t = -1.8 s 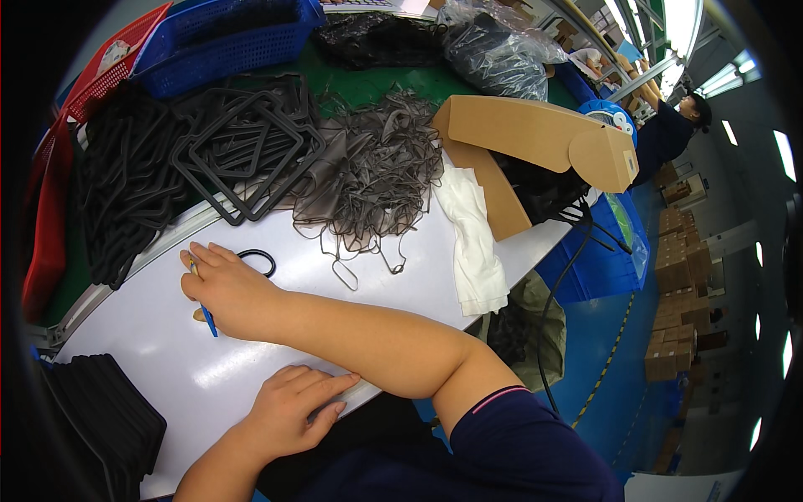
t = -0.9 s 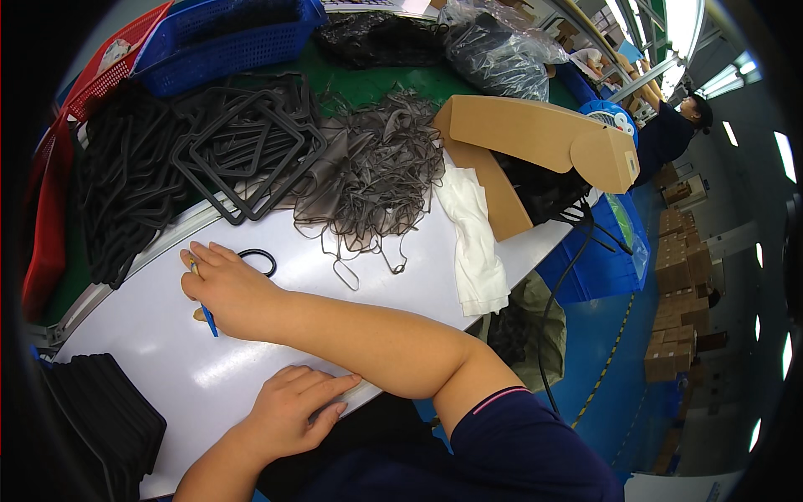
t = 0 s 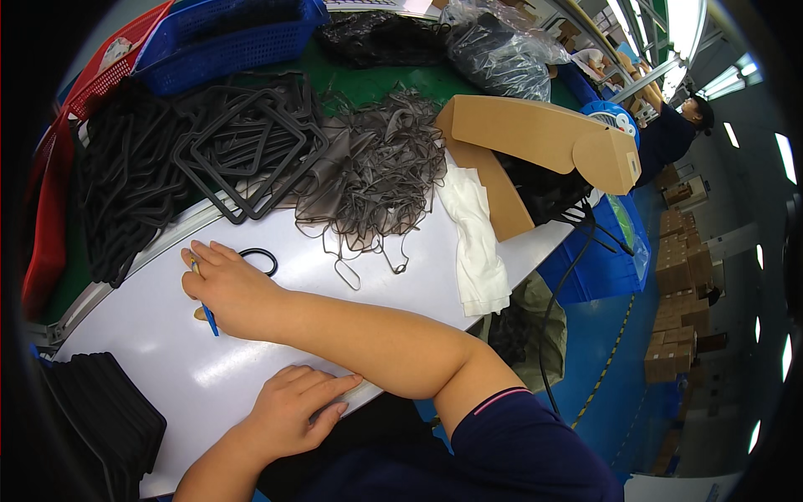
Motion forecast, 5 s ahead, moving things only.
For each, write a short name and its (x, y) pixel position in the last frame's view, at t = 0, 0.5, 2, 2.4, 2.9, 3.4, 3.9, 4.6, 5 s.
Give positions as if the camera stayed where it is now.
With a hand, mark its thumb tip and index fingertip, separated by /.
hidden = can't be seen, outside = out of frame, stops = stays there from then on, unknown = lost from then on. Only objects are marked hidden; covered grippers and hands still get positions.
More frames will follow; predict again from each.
blue-handled trimming knife: (206, 306) (205, 306) (220, 283) (246, 207) (250, 241) (357, 317) (353, 290) (114, 319) (248, 268)
black notched rubber gasket: (248, 156) (248, 156) (248, 156) (248, 156) (223, 174) (283, 287) (269, 319) hidden hidden
black notched rubber gasket: hidden hidden hidden hidden (191, 187) (203, 256) (203, 256) (220, 247) (228, 243)
left hand: (339, 407)/(356, 382) (339, 407)/(358, 381) (257, 348)/(260, 335) (212, 305)/(213, 277) (183, 280)/(204, 257) (235, 295)/(228, 261) (235, 405)/(217, 336) unknown
right hand: (201, 315)/(200, 291) (202, 316)/(201, 291) (208, 302)/(208, 281) (226, 227)/(234, 197) (234, 241)/(232, 236) (328, 329)/(338, 311) (314, 301)/(333, 271) (98, 345)/(96, 302) (239, 283)/(235, 259)

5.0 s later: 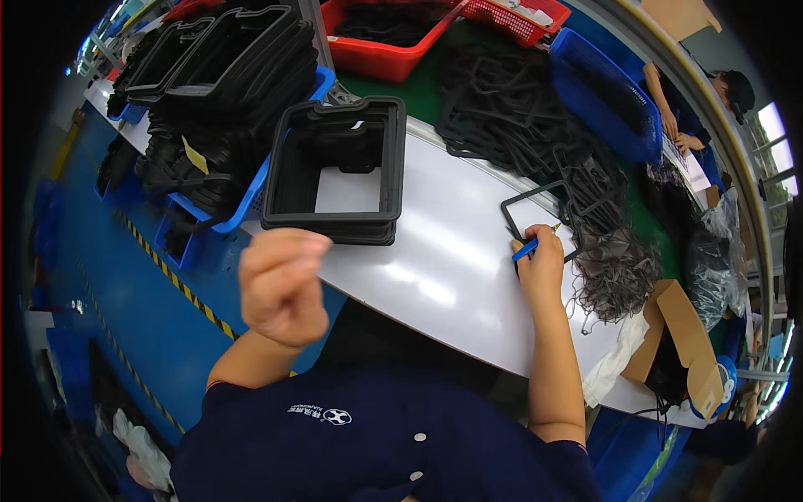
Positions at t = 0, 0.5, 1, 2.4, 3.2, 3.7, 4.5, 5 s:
blue-handled trimming knife: (531, 246) (555, 307) (542, 280) (611, 356) (543, 323) (574, 339) (531, 261) (521, 267)
black notched rubber gasket: (542, 226) (523, 241) (451, 287) (466, 248) stops
black notched rubber gasket: hidden hidden hidden (556, 293) (500, 300) (530, 311) (475, 242) (466, 244)
black scissors: (517, 247) (526, 251) (561, 298) stops
left hand: (301, 263)/(315, 258) (424, 270)/(442, 262) (422, 288)/(421, 256) (516, 276)/(508, 235) (466, 284)/(468, 262) (473, 285)/(477, 306) (425, 252)/(425, 216) (427, 288)/(439, 265)
right hand: (515, 245)/(530, 234) (535, 292)/(546, 286) (533, 277)/(545, 267) (604, 341)/(612, 332) (525, 316)/(546, 311) (563, 313)/(577, 315) (509, 249)/(523, 238) (504, 258)/(519, 239)

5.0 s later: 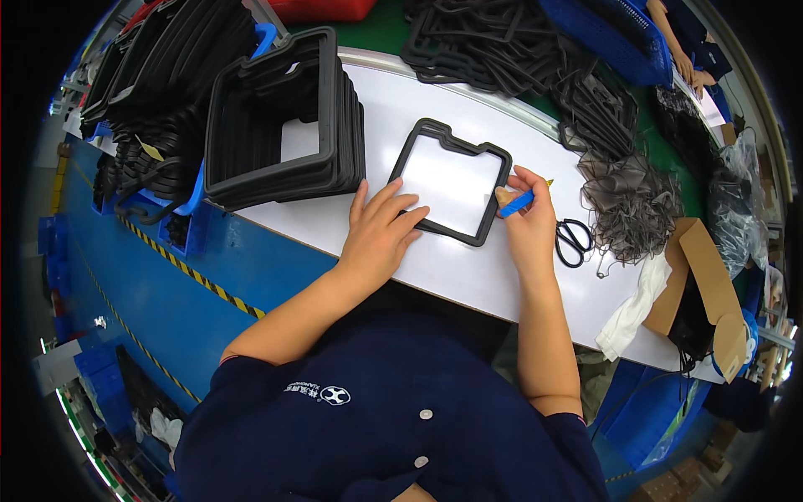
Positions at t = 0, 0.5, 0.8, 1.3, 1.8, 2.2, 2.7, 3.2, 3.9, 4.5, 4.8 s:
blue-handled trimming knife: (521, 202) (510, 233) (545, 300) (599, 109) (600, 215) (553, 294) (502, 294) (517, 291) (699, 225) (611, 248) (538, 253)
black notched rubber gasket: hidden hidden hidden (593, 117) (564, 168) (520, 211) (527, 211) (529, 211) (448, 259) stops
thin rubber flash strip: hidden hidden hidden hidden hidden hidden hidden (504, 235) (599, 232) (556, 227) (520, 235)
left hand: (414, 235)/(423, 208) (411, 227)/(422, 214) (413, 230)/(421, 217) (407, 226)/(415, 215) (478, 212)/(492, 207) (480, 231)/(486, 203) (483, 229)/(494, 211) (487, 241)/(498, 222) (362, 282)/(377, 270) (367, 262)/(371, 248) (451, 327)/(478, 296)
right hand: (499, 192)/(515, 170) (496, 228)/(505, 198) (519, 274)/(524, 274) (586, 104)/(599, 95) (574, 199)/(593, 183) (522, 268)/(535, 233) (484, 267)/(500, 262) (519, 254)/(528, 249) (699, 216)/(703, 220) (602, 219)/(607, 206) (516, 248)/(535, 241)

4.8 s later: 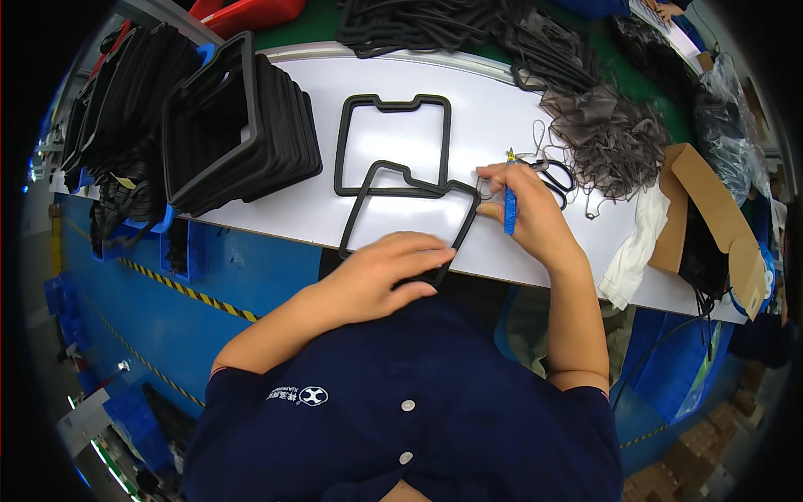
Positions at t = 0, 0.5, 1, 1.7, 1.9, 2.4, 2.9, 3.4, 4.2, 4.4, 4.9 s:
blue-handled trimming knife: (511, 201) (640, 188) (495, 229) (530, 219) (537, 214) (560, 223) (510, 246) (527, 213) (533, 84) (552, 47) (633, 53)
black notched rubber gasket: (409, 222) (420, 223) (419, 223) (446, 230) (453, 228) (445, 227) (445, 226) (437, 207) (392, 143) stops
black notched rubber gasket: hidden hidden hidden hidden hidden hidden hidden hidden hidden (548, 55) (596, 14)
thin rubber flash strip: (487, 184) (634, 171) hidden hidden hidden hidden hidden hidden hidden hidden hidden
left hand: (430, 293)/(452, 255) (392, 246)/(397, 222) (376, 198)/(368, 185) (324, 204)/(327, 228) (327, 223)/(322, 253) (314, 337)/(307, 337) (385, 260)/(375, 238) (397, 249)/(387, 206) (386, 200)/(392, 187) (389, 200)/(394, 182) (403, 202)/(417, 192)
right hand: (487, 200)/(503, 188) (633, 171)/(643, 176) (468, 224)/(496, 209) (497, 214)/(520, 202) (508, 208)/(529, 198) (539, 206)/(554, 206) (489, 244)/(511, 236) (483, 207)/(517, 191) (509, 81)/(526, 72) (540, 45)/(549, 38) (607, 31)/(621, 34)

